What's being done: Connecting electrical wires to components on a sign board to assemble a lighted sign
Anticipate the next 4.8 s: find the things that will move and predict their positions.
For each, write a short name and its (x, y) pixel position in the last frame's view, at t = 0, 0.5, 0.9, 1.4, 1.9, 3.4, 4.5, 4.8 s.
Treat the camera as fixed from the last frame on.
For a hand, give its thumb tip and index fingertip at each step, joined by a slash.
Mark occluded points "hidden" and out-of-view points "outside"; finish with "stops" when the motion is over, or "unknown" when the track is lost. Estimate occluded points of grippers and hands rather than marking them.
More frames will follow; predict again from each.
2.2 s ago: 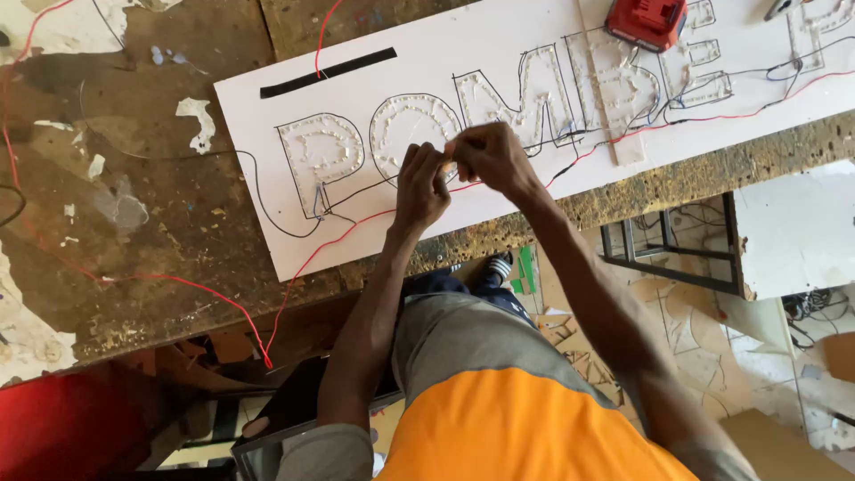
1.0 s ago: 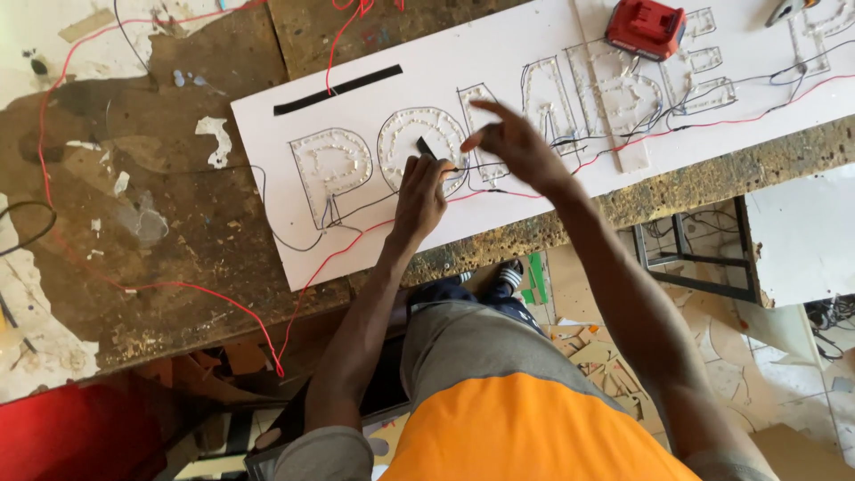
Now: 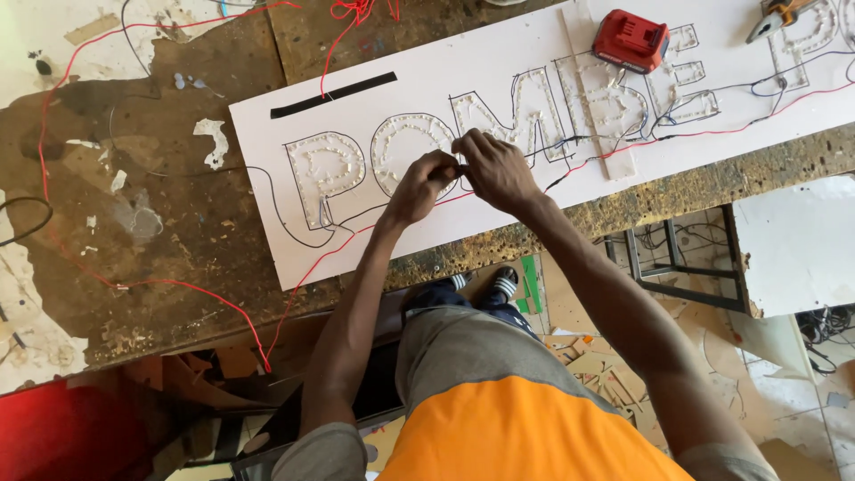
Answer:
short black electrical tape piece: (460, 170) (457, 162) (456, 169) (449, 159) (457, 149) (480, 154) stops
thin black wire: (458, 170) (459, 161) (461, 159) (453, 140) (465, 142) (474, 165) stops
left hand: (453, 171)/(464, 171) (454, 169)/(466, 165) (465, 167)/(478, 171) (452, 146)/(465, 142) (455, 147)/(466, 149) (471, 169)/(476, 164) (467, 172)/(472, 179) (467, 176)/(470, 169)
right hand: (455, 167)/(460, 155) (450, 156)/(454, 145) (447, 149)/(453, 123) (454, 168)/(457, 136) (465, 144)/(468, 125) (479, 126)/(475, 139) (476, 154)/(473, 145) (479, 155)/(472, 158)

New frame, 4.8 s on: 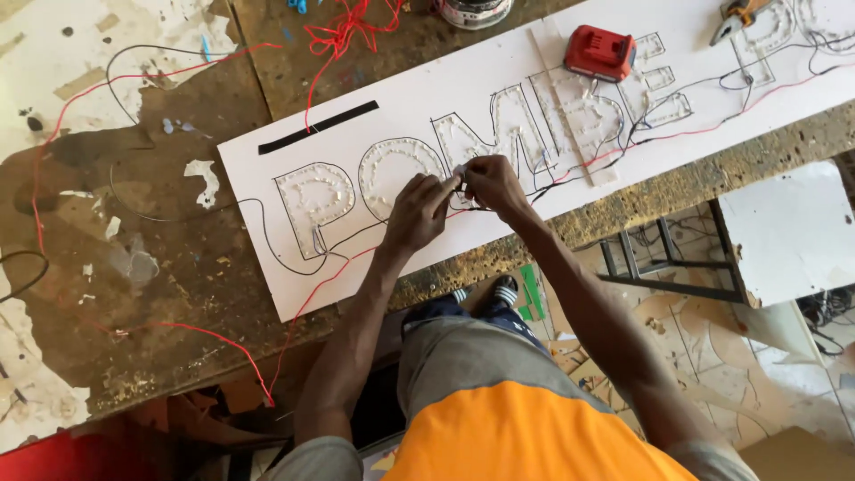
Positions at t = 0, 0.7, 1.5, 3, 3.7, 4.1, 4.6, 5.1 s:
short black electrical tape piece: (461, 175) (452, 189) (462, 193) (463, 198) (468, 192) (441, 185) (445, 202) (461, 210)
thin black wire: (458, 183) (452, 192) (462, 193) (463, 198) (468, 195) (458, 195) (453, 198) (461, 209)
left hand: (453, 194)/(456, 187) (447, 187)/(454, 195) (460, 194)/(458, 192) (463, 204)/(461, 202) (464, 200)/(473, 191) (455, 178)/(458, 190) (449, 213)/(444, 163) (462, 215)/(465, 198)
right hand: (464, 173)/(457, 176) (452, 190)/(449, 180) (456, 169)/(466, 141) (465, 172)/(461, 147) (467, 188)/(470, 201) (464, 200)/(456, 196) (469, 196)/(460, 197) (472, 210)/(480, 226)

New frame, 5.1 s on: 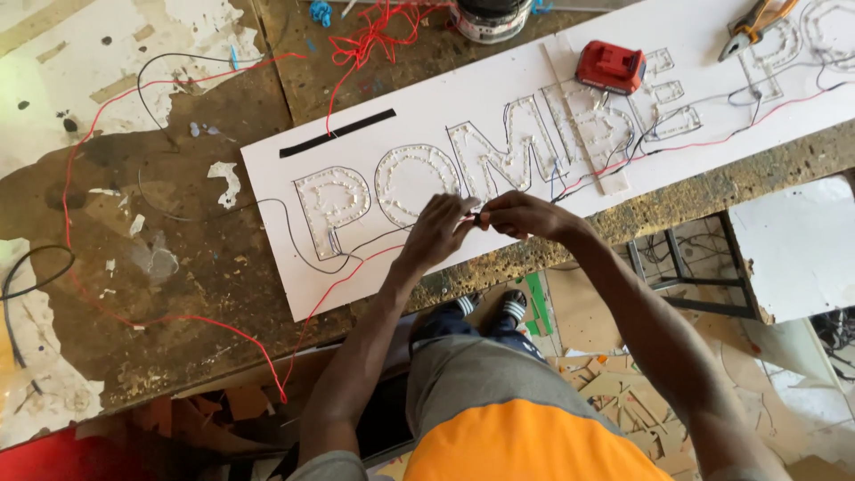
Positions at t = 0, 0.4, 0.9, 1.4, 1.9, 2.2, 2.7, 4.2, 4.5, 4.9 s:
short black electrical tape piece: (476, 216) (482, 223) (479, 214) (472, 205) (471, 217) (472, 217) (484, 217) (481, 194) stops
thin black wire: (476, 215) (482, 214) (483, 215) (475, 205) (470, 213) (470, 209) (483, 213) (481, 194) stops
left hand: (475, 223)/(480, 205) (477, 217)/(482, 212) (481, 209)/(483, 221) (474, 203)/(473, 225) (463, 215)/(470, 180) (463, 217)/(475, 203) (480, 215)/(478, 208) (478, 188)/(478, 192) stops
right hand: (486, 216)/(494, 231) (491, 213)/(490, 228) (496, 223)/(490, 229) (480, 209)/(477, 211) (480, 213)/(472, 215) (480, 220)/(471, 229) (494, 216)/(494, 230) (486, 180)/(483, 180) (519, 173)/(511, 186) (522, 193)/(522, 171)

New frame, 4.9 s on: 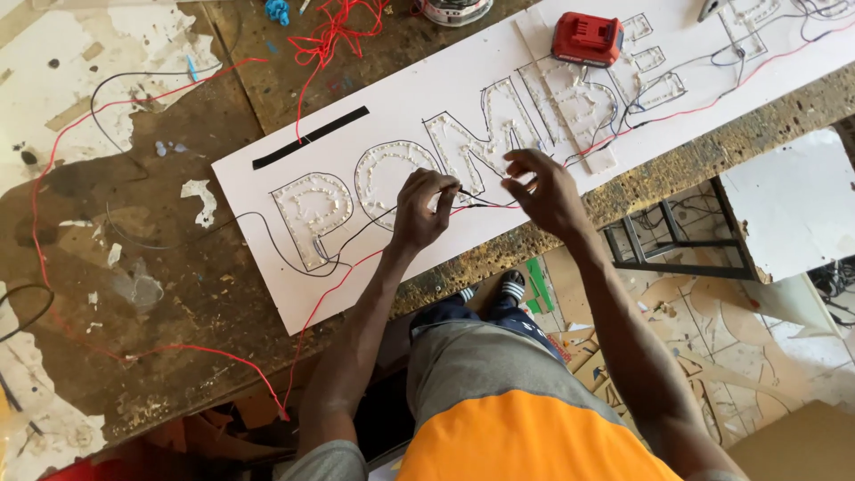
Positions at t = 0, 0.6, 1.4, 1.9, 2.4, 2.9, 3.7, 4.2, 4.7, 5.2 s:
short black electrical tape piece: (465, 192) (462, 197) (448, 188) (452, 200) (457, 196) (448, 189) (450, 197) (442, 210) hidden hidden
thin black wire: (465, 192) (462, 197) (451, 196) (453, 203) (457, 196) (450, 193) (451, 197) (444, 209) (440, 215) (440, 215)
left hand: (456, 185)/(460, 186) (452, 190)/(455, 193) (450, 194)/(437, 166) (445, 217)/(453, 207) (456, 194)/(457, 196) (451, 193)/(443, 194) (452, 196)/(448, 199) (446, 212)/(439, 212) (402, 185)/(404, 184) (264, 172)/(239, 168)
right hand: (507, 183)/(505, 160) (503, 158)/(496, 179) (458, 203)/(464, 207) (461, 193)/(462, 196) (463, 197)/(465, 208) (461, 197)/(459, 198) (456, 197)/(456, 199) (448, 213)/(451, 215) (426, 206)/(419, 189) (316, 208)/(304, 186)

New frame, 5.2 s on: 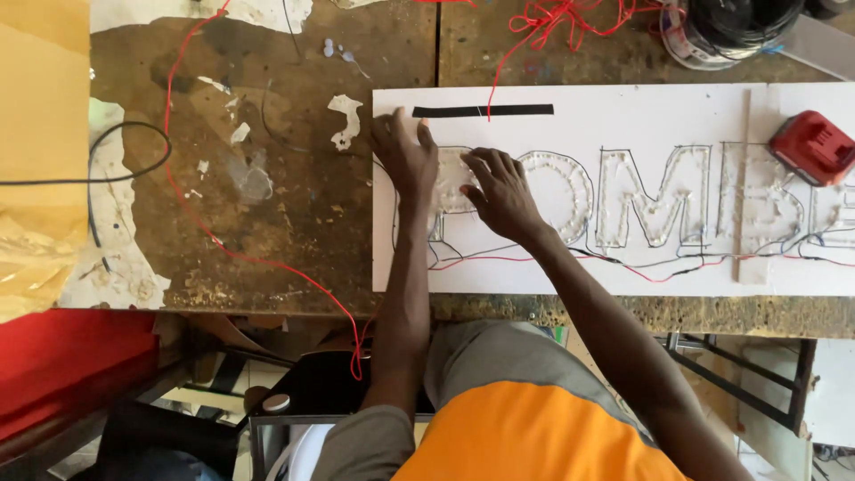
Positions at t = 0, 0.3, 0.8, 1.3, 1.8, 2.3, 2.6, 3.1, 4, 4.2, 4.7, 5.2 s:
black electrical tape strip: (445, 112) (445, 112) (445, 111) (447, 110) (462, 105) (553, 139) (585, 211) (664, 235) (689, 226) (687, 226) (664, 222) (668, 233)
left hand: (422, 124)/(403, 110) (424, 127)/(422, 120) (423, 125)/(419, 113) (420, 113)/(418, 105) (435, 118)/(444, 120) (519, 150)/(527, 159) (583, 195)/(584, 204) (659, 203)/(669, 180) (690, 222)/(701, 224) (687, 221)/(698, 226) (660, 214)/(660, 216) (662, 226)/(665, 217)
right hand: (462, 187)/(461, 161) (464, 183)/(462, 165) (466, 183)/(464, 167) (467, 179)/(464, 166) (471, 181)/(467, 166) (532, 169)/(571, 141) (654, 178)/(619, 157) (660, 241)/(653, 245) (686, 228)/(685, 222) (682, 232)/(682, 225) (666, 231)/(660, 230) (673, 242)/(664, 239)

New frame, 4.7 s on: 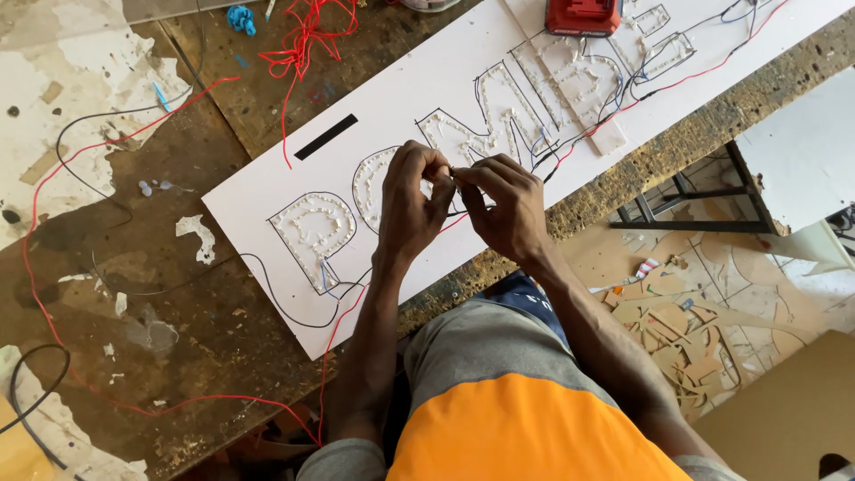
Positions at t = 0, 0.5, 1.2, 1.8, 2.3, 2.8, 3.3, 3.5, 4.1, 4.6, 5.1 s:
black electrical tape strip: (452, 172) (470, 175) (470, 209) (496, 213) (566, 192) (542, 188) (422, 237) (437, 198) (329, 276) (333, 245) (329, 256)
thin black wire: (457, 214) (457, 214) (457, 214) (464, 211) (517, 200) (528, 197) (407, 267) (407, 267) (347, 264) (353, 250) (344, 249)
long thin red wire: (445, 228) (445, 228) (445, 228) (397, 273) (410, 263) (398, 269) (385, 266) stops
left hand: (443, 169)/(442, 170) (456, 175)/(457, 164) (460, 226)/(459, 214) (440, 233)/(453, 220) (531, 209)/(510, 216) (511, 206)/(506, 217) (373, 295)/(377, 278) (340, 318)/(324, 296) (320, 274)/(304, 259) (311, 281)/(304, 285) (315, 279)/(320, 274)
right hand: (459, 178)/(452, 182) (475, 181)/(471, 182) (475, 216)/(473, 212) (496, 221)/(493, 218) (570, 193)/(561, 194) (549, 191)/(541, 193) (424, 240)/(423, 243) (442, 201)/(440, 204) (330, 281)/(333, 281) (337, 243)/(336, 242) (330, 258)/(331, 257)

